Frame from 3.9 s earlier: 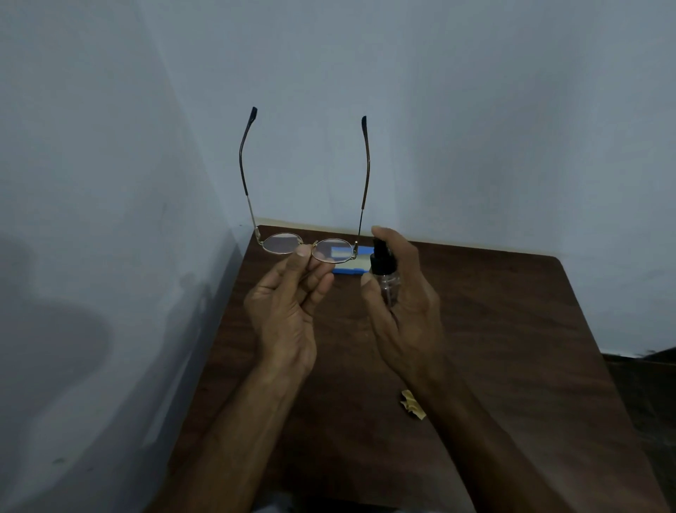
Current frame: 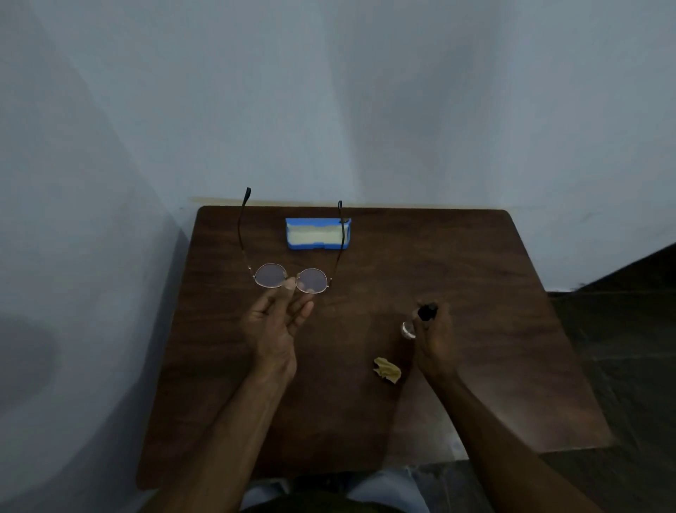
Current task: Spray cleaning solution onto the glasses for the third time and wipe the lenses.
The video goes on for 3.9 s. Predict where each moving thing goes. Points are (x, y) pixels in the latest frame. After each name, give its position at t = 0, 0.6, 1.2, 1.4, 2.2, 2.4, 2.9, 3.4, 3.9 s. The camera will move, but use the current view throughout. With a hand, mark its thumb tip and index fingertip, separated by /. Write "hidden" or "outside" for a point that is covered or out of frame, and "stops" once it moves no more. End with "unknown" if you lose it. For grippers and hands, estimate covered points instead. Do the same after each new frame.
round metal-framed glasses: (292, 277) (299, 280) (297, 273) (293, 275) (299, 286) (299, 288) (300, 290) (305, 280) (301, 288)
clear spray bottle with black top: (418, 322) (407, 342) stops
yellow cleaning cloth: (387, 370) (384, 369) (351, 289) (337, 291) (361, 252) (364, 232) (358, 251) (357, 282) (369, 226)
left hand: (294, 286)/(295, 281) (300, 287)/(302, 283) (298, 282)/(300, 277) (294, 282)/(295, 279) (300, 295)/(301, 290) (300, 296)/(301, 290) (301, 298)/(302, 294) (306, 287)/(309, 286) (301, 297)/(302, 293)
right hand: (417, 314)/(422, 303) (391, 372)/(394, 366) (361, 282)/(360, 276) (343, 295)/(350, 276) (357, 241)/(365, 229) (361, 216)/(365, 216) (351, 243)/(359, 234) (350, 277)/(357, 266) (363, 218)/(367, 215)

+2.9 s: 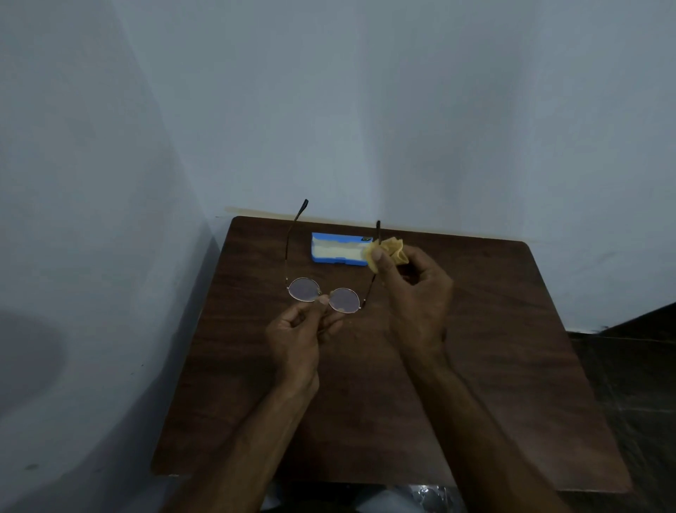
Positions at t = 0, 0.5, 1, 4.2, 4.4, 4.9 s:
round metal-framed glasses: (324, 294) (330, 285) (325, 293) (319, 309) (318, 311) (314, 311)
yellow cleaning cloth: (387, 253) (381, 283) (397, 235) (318, 237) (324, 236) (289, 290)
left hand: (325, 301)/(326, 298) (331, 291)/(334, 291) (324, 301)/(326, 297) (320, 317)/(321, 322) (320, 324)/(323, 325) unknown
right hand: (377, 253)/(383, 245) (372, 285)/(379, 275) (388, 231)/(392, 229) (318, 234)/(316, 235) (327, 231)/(323, 238) (285, 294)/(287, 287)

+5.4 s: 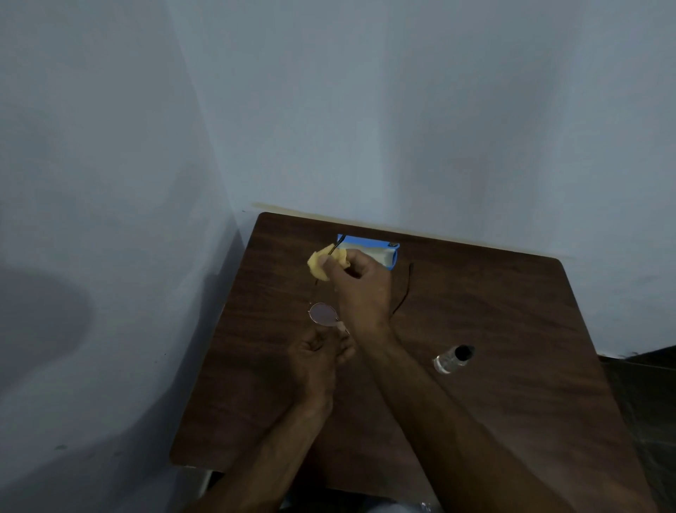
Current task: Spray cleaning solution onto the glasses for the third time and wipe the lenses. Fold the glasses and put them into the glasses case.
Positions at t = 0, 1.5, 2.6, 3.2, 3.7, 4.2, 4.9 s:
round metal-framed glasses: (335, 317) (336, 320) hidden (355, 308) (344, 303) (349, 298) (356, 294)
yellow cleaning cloth: (325, 261) (406, 368) hidden hidden (408, 372) stops
right hand: (323, 258)/(326, 253) (411, 372)/(407, 370) (340, 282)/(341, 237) (365, 331)/(367, 322) (413, 303)/(418, 292) (364, 305)/(360, 298) (391, 315)/(391, 304)

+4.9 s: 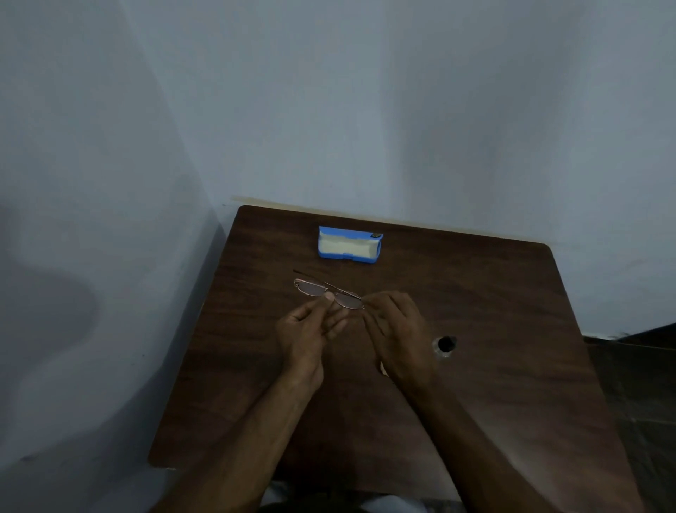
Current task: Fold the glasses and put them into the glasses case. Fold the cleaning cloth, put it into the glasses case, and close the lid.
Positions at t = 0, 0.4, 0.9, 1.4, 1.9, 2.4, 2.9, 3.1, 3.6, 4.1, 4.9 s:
round metal-framed glasses: (330, 293) (348, 287) (367, 259) (354, 243) stops
yellow cleaning cloth: (383, 369) (383, 369) (383, 369) (383, 369) (383, 369) (383, 369) (383, 369) (383, 369) (383, 369) (382, 359) (379, 340)
left hand: (332, 299)/(333, 299) (349, 290)/(349, 295) (318, 283)/(319, 281) (317, 246)/(312, 240) (318, 249)/(314, 242) (318, 249)/(315, 242) (318, 250)/(316, 243) (319, 250)/(316, 243) (321, 248)/(316, 239) (339, 293)/(333, 284) (373, 342)/(376, 334)
right hand: (364, 314)/(366, 301) (378, 299)/(377, 289) (384, 266)/(388, 263) (378, 251)/(378, 251) (372, 245)/(372, 245) (369, 245)/(370, 244) (369, 257)/(370, 244) (368, 260)/(371, 244) (367, 265)/(374, 244) (364, 332)/(368, 303) (385, 330)/(388, 320)

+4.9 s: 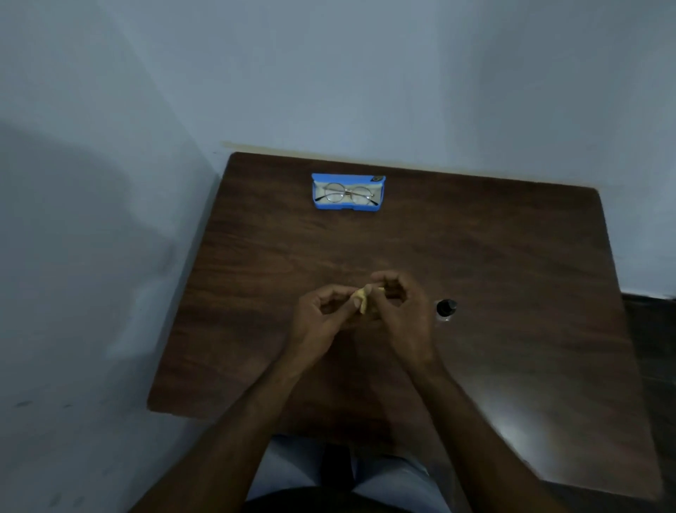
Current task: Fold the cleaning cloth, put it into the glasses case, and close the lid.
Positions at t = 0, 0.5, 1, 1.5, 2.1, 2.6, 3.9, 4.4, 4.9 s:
yellow cleaning cloth: (364, 299) (349, 261) (333, 271) (316, 267) (324, 252) (284, 231) (331, 238) (338, 227) (334, 235)
left hand: (357, 302)/(361, 293) (332, 277)/(343, 242) (323, 257)/(327, 256) (298, 242)/(309, 254) (292, 241)/(296, 236) (264, 202)/(273, 203) (298, 212)/(299, 192) (295, 204)/(303, 188) (294, 215)/(313, 215)
right hand: (370, 289)/(372, 279) (367, 258)/(367, 254) (349, 267)/(340, 265) (317, 270)/(321, 260) (332, 255)/(338, 243) (326, 284)/(324, 291) (347, 231)/(337, 231) (347, 208)/(358, 179) (365, 222)/(358, 211)

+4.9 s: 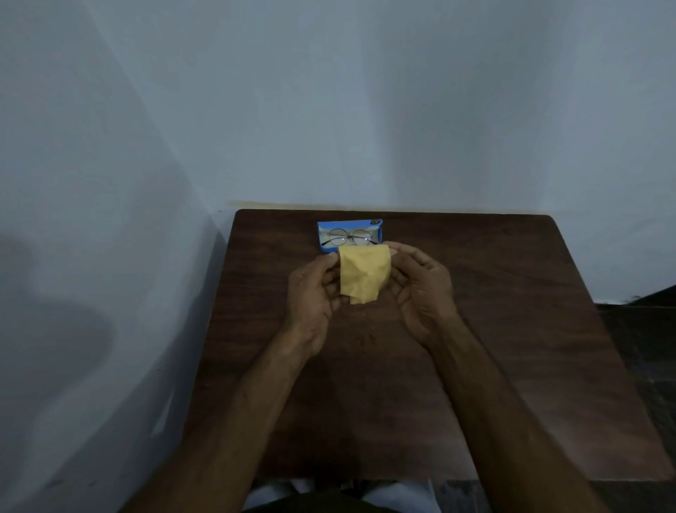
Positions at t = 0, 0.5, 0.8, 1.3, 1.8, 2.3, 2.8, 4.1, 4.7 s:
yellow cleaning cloth: (364, 272) (360, 278) (365, 276) (368, 286) (354, 277) (348, 241) (349, 235) hidden hidden
left hand: (333, 257)/(349, 256) (356, 274)/(353, 260) (348, 270)/(347, 257) (349, 276)/(355, 268) (342, 285)/(338, 267) (335, 243)/(333, 233) (337, 231)/(332, 230) (324, 228)/(318, 227) (324, 232)/(317, 226)
right hand: (391, 257)/(383, 249) (371, 281)/(360, 274) (376, 277)/(372, 264) (388, 279)/(377, 280) (363, 285)/(365, 268) (360, 241)/(362, 238) (363, 235)/(365, 235) (377, 225)/(380, 228) (378, 228)/(382, 231)

